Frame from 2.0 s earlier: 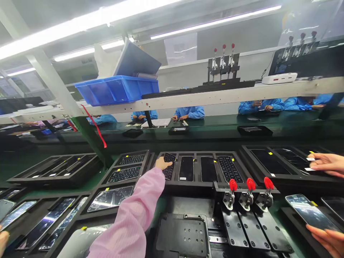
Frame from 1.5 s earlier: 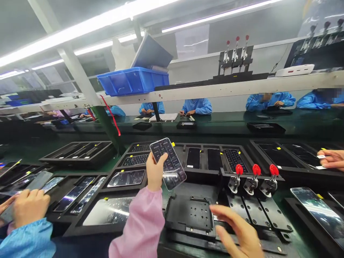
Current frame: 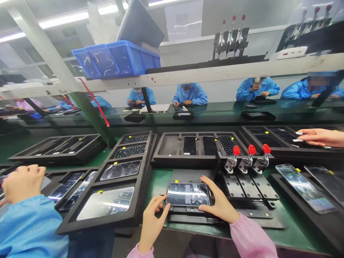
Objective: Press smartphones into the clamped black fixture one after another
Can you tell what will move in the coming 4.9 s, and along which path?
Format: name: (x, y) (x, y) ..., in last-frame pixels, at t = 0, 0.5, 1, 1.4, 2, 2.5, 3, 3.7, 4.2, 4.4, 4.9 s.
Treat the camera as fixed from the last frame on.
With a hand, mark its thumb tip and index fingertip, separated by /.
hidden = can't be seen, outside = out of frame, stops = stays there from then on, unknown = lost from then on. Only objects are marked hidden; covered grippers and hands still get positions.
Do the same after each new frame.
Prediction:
smartphone with yellow tab: (188, 194) (188, 195) (186, 195) (186, 195) (187, 195) (187, 194) (187, 194) (211, 194) stops
black sliding phone holder plate: (188, 206) (188, 206) (188, 206) (188, 206) (188, 206) (188, 206) (188, 208) (210, 205) (213, 205) (211, 206) (211, 208)
left hand: (168, 204)/(168, 197) (168, 205)/(165, 196) (164, 203)/(164, 196) (169, 206)/(169, 197) (170, 196)/(171, 185) (177, 181)/(178, 184) (173, 182)/(173, 187) (195, 188)/(194, 174) (209, 205)/(206, 207) (204, 196)/(202, 203) (194, 193)/(194, 197)
right hand: (202, 207)/(202, 179) (201, 206)/(198, 181) (198, 198)/(195, 188) (196, 205)/(193, 192) (203, 204)/(204, 187) (211, 208)/(211, 195) (206, 204)/(205, 197) (213, 209)/(212, 202) (208, 214)/(209, 206) (219, 205)/(221, 193) (236, 212)/(235, 210)

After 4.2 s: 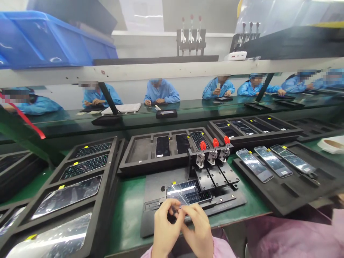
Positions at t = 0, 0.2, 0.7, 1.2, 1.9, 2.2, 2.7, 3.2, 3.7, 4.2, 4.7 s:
red-handled toggle clamp: (203, 145) (203, 145) (203, 145) (203, 145) (203, 145) (203, 145) (208, 166) (202, 169) stops
left hand: (182, 208)/(181, 210) (177, 200)/(177, 207) (167, 199)/(169, 203) (165, 199)/(168, 203) (168, 199)/(169, 201) (168, 197)/(173, 195) (167, 196)/(173, 190) (167, 200)/(173, 195) (166, 199)/(171, 191) (166, 198)/(172, 188) (166, 197)/(170, 186)
right hand: (181, 218)/(181, 210) (190, 207)/(189, 194) (207, 206)/(206, 205) (201, 201)/(209, 188) (213, 210)/(211, 200) (205, 158)/(204, 148) (206, 170)/(204, 164) (201, 182)/(201, 170) (227, 210)/(221, 201) (231, 221)/(226, 214) (231, 218)/(226, 211)

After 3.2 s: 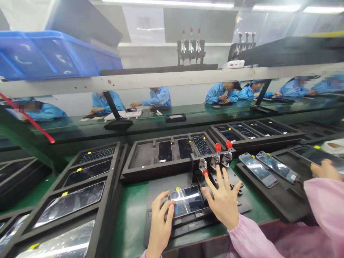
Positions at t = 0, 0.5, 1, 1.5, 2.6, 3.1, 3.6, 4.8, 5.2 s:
left hand: (171, 206)/(176, 201) (170, 205)/(175, 196) (169, 203)/(175, 193) (170, 203)/(174, 191) stops
right hand: (205, 187)/(205, 174) (233, 216)/(226, 206) (238, 228)/(231, 220) (237, 224)/(231, 217) (230, 221)/(230, 216) (229, 221)/(229, 216) (229, 221)/(229, 216) (221, 200)/(222, 198) (202, 174)/(209, 175)

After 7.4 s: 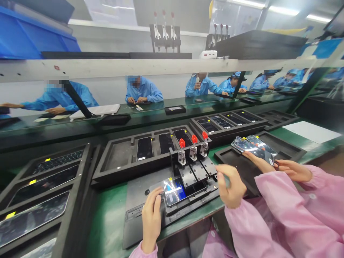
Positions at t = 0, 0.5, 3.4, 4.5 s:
red-handled toggle clamp: (194, 140) (201, 163) (198, 146) (198, 146)
right hand: (217, 174)/(215, 169) (202, 169)/(199, 160) (217, 171)/(214, 168) (220, 147)/(220, 145)

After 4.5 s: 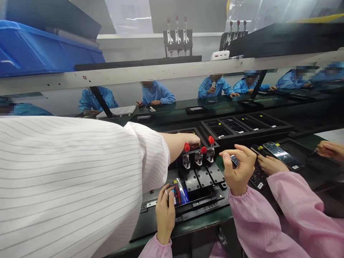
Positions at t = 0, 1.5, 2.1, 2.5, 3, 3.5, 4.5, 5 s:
smartphone with yellow tab: (186, 191) (197, 193) (201, 193) stops
black sliding phone holder plate: (191, 204) (201, 202) (204, 201) stops
red-handled toggle clamp: (211, 140) (213, 162) (213, 163) (213, 163) (213, 163) (213, 163) (213, 163) (216, 160)
left hand: (171, 192)/(175, 188) (180, 193)/(183, 184) (183, 197)/(183, 184) (189, 210)/(181, 186) (189, 211)/(181, 182) (190, 213)/(181, 181) stops
right hand: (225, 154)/(225, 152) (216, 174)/(215, 164) (233, 187)/(230, 179) (232, 190)/(230, 186) (231, 191)/(230, 188) (231, 191)/(229, 188) (228, 184)/(227, 180) (212, 158)/(216, 151)

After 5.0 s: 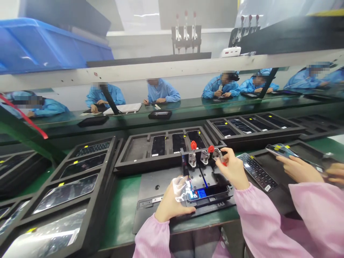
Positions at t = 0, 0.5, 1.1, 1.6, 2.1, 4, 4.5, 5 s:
smartphone with yellow tab: (205, 193) (173, 195) (149, 202) (154, 201) (154, 200) hidden hidden hidden
black sliding phone holder plate: (208, 201) (175, 207) (151, 215) (154, 214) (154, 214) hidden hidden hidden
red-handled toggle clamp: (222, 159) (221, 142) stops
left hand: (194, 211)/(188, 177) (155, 218)/(157, 184) (121, 202)/(127, 189) stops
right hand: (219, 157)/(223, 150) (233, 177)/(240, 164) (157, 201)/(157, 198) (169, 191)/(166, 179) (169, 194)/(165, 180) unknown

